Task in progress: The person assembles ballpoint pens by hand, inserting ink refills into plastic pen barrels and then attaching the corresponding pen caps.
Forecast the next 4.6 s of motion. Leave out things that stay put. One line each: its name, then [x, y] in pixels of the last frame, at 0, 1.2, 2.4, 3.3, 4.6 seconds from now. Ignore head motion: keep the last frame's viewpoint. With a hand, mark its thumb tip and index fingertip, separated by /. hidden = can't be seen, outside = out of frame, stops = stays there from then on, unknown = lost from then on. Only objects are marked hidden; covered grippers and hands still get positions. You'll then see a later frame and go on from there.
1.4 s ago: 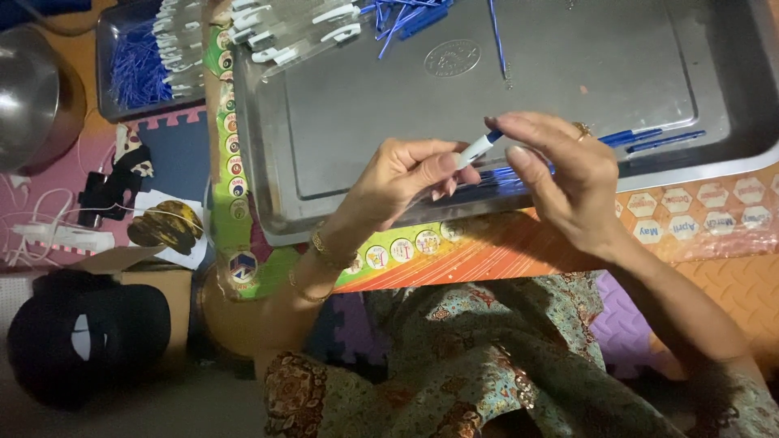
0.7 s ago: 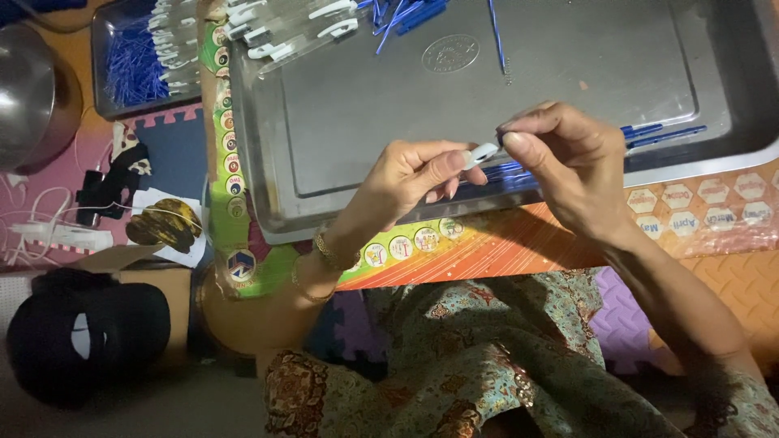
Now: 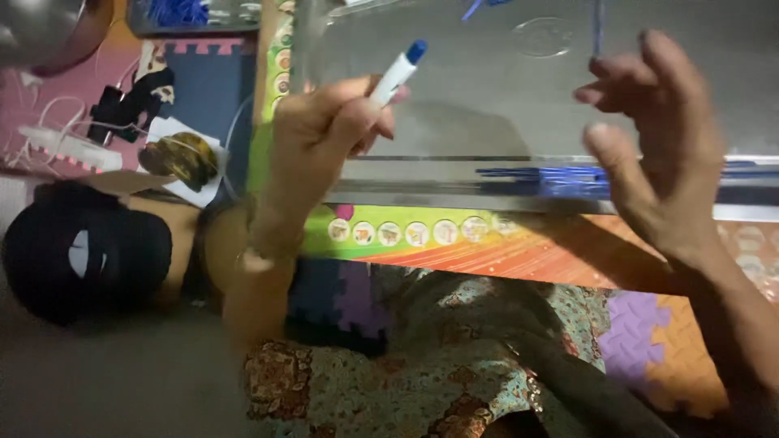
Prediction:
blue ink refill: [598, 24] [598, 24] outside outside outside
small metal spring: hidden hidden hidden [615, 90] [636, 113]
left hand: [386, 114]/[399, 139] [194, 175]/[199, 166] unknown
right hand: [581, 132]/[616, 51] [600, 54]/[617, 35] [741, 74]/[732, 82] [716, 80]/[721, 77] [684, 102]/[679, 106]

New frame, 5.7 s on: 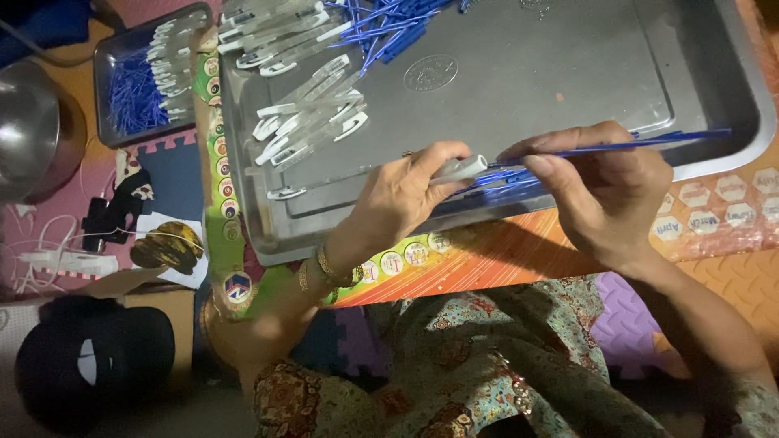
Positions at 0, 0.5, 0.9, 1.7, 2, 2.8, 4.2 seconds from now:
blue ink refill: [615, 146] [616, 126] [500, 127] hidden hidden hidden hidden
clear pen barrel with white clip: [448, 173] [448, 179] [446, 156] [448, 155] [441, 155] [445, 166] [445, 171]
blue pen plunger cap: hidden hidden hidden [497, 158] [498, 158] [536, 144] [512, 154]
left hand: [466, 191]/[465, 161] [467, 198]/[465, 161] [457, 175]/[468, 153] [463, 178]/[470, 142] [465, 172]/[468, 150] [456, 175]/[474, 147] [460, 183]/[464, 156]
right hand: [535, 156]/[540, 148] [534, 142]/[541, 139] [497, 171]/[482, 109] [514, 166]/[505, 150] [502, 172]/[511, 137] [554, 141]/[553, 123] [509, 154]/[521, 142]

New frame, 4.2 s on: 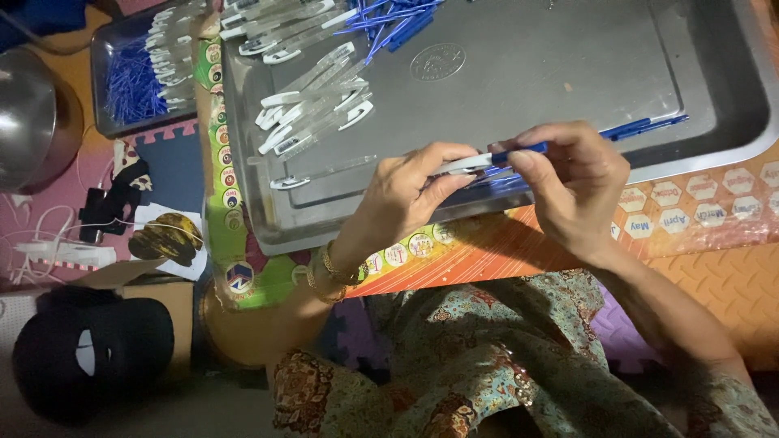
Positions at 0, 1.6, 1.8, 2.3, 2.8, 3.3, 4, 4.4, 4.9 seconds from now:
blue ink refill: hidden hidden hidden [628, 83] [668, 95] [649, 101] [615, 108] [626, 93] [651, 97]
left hand: [465, 181]/[470, 154] [234, 271]/[224, 211] [141, 157]/[104, 145] outside [483, 78]/[489, 71] [502, 134]/[521, 116] [503, 133]/[516, 114] [497, 118]/[511, 110] [502, 122]/[520, 108]
right hand: [516, 152]/[528, 139] [553, 169]/[526, 146] [541, 165]/[540, 162] [595, 138]/[610, 119] [607, 117]/[629, 108] [560, 124]/[582, 113] [537, 134]/[556, 118] [542, 122]/[558, 102] [557, 112]/[563, 100]

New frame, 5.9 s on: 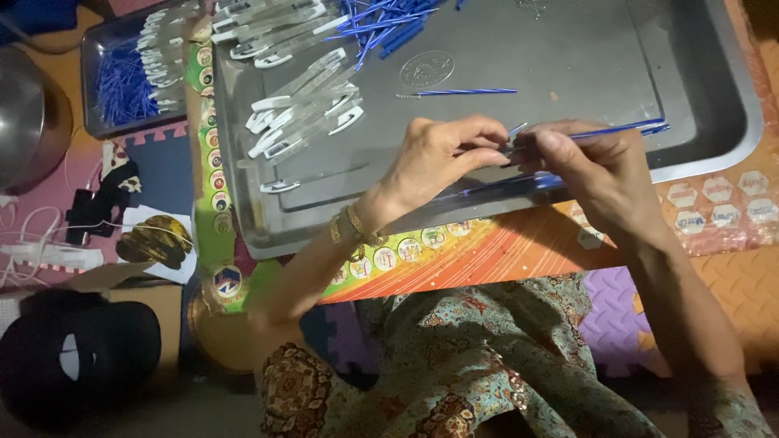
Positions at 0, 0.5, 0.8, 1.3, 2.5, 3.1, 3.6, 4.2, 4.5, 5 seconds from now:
clear pen barrel with white clip: hidden hidden [419, 153] [451, 152] [443, 152] [453, 164] [456, 167] [461, 165] [461, 160] [365, 130]
blue pen plunger cap: [545, 165] [545, 165] [545, 165] [545, 165] [508, 161] [541, 144] [539, 145] [532, 153] [521, 147] [375, 113]
small metal spring: [509, 150] [503, 147] [483, 141] hidden hidden hidden hidden hidden hidden hidden
left hand: [503, 164]/[509, 139] [336, 130]/[337, 123] [418, 155]/[427, 140] [455, 163]/[467, 140] [472, 164]/[474, 157] [472, 175]/[485, 146] [467, 176]/[479, 151] [474, 176]/[483, 152] [470, 169]/[483, 147] [359, 153]/[365, 129]
right hand: [539, 142]/[518, 143] [532, 142]/[520, 135] [517, 138]/[507, 130] [510, 137]/[509, 131] [504, 176]/[504, 147] [556, 140]/[549, 131] [543, 149]/[532, 130] [523, 150]/[527, 140] [520, 152]/[525, 132] [566, 132]/[570, 101]

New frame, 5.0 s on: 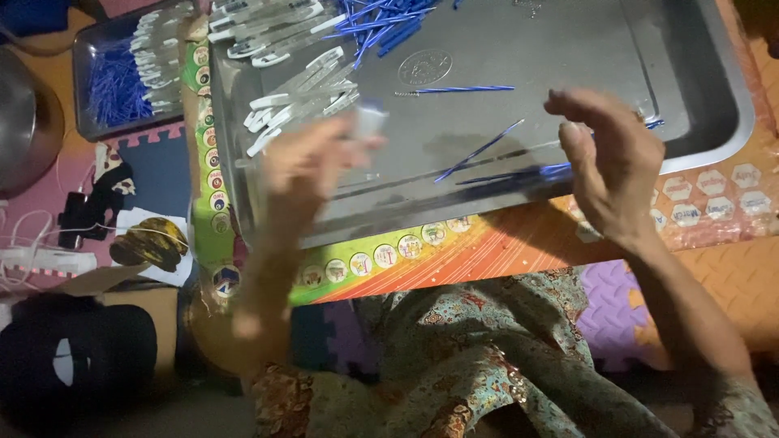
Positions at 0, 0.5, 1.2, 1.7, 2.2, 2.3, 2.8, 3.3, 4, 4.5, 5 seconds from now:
blue ink refill: [464, 89] [464, 89] [464, 89] [464, 89] [475, 99] [477, 101] [483, 106] [484, 108] [516, 91] [527, 87] [555, 119]
blue ink refill: [480, 151] [480, 151] [459, 171] [479, 160] stops
small metal spring: [405, 92] [405, 92] [405, 92] [414, 95] [422, 97] [424, 100] [431, 107] [435, 109] [462, 104] [483, 100] [476, 123]
left hand: [356, 150]/[361, 126] [84, 245]/[88, 238] [131, 170]/[100, 148] [412, 100]/[412, 87] [417, 103]/[424, 95] [420, 105]/[429, 90] [428, 109]/[439, 102] [430, 113]/[440, 103] [474, 107]/[473, 94] [309, 131]/[293, 105] [343, 82]/[342, 66]
right hand: [561, 128]/[564, 96] [533, 134]/[528, 125] [537, 158]/[492, 137] [536, 141]/[492, 113] [532, 115]/[521, 92] [542, 131]/[532, 92] [523, 119]/[535, 98] [534, 143]/[531, 97] [500, 89]/[496, 100] [519, 83]/[515, 99] [531, 115]/[525, 114]

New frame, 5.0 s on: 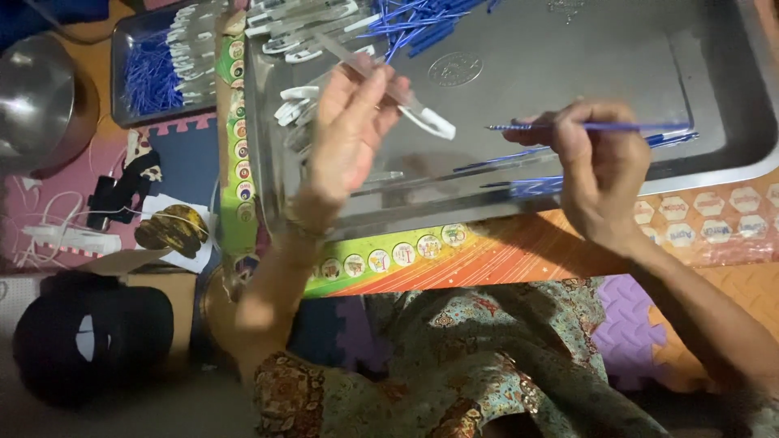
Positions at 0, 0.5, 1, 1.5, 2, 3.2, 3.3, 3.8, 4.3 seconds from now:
blue ink refill: [590, 127] [594, 147] [602, 107] hidden hidden hidden hidden hidden hidden
clear pen barrel with white clip: [389, 90] [434, 105] [481, 117] [448, 106] [457, 121] [466, 141] [464, 142] [467, 143] [460, 142]
left hand: [378, 81]/[379, 66] [422, 96]/[422, 92] [477, 151]/[460, 123] [460, 107]/[451, 66] [474, 119]/[476, 84] [485, 153]/[492, 110] [484, 156]/[489, 118] [482, 156]/[490, 124] [474, 151]/[486, 119]
right hand: [564, 122]/[558, 121] [556, 140]/[557, 131] [536, 104]/[542, 98] unknown

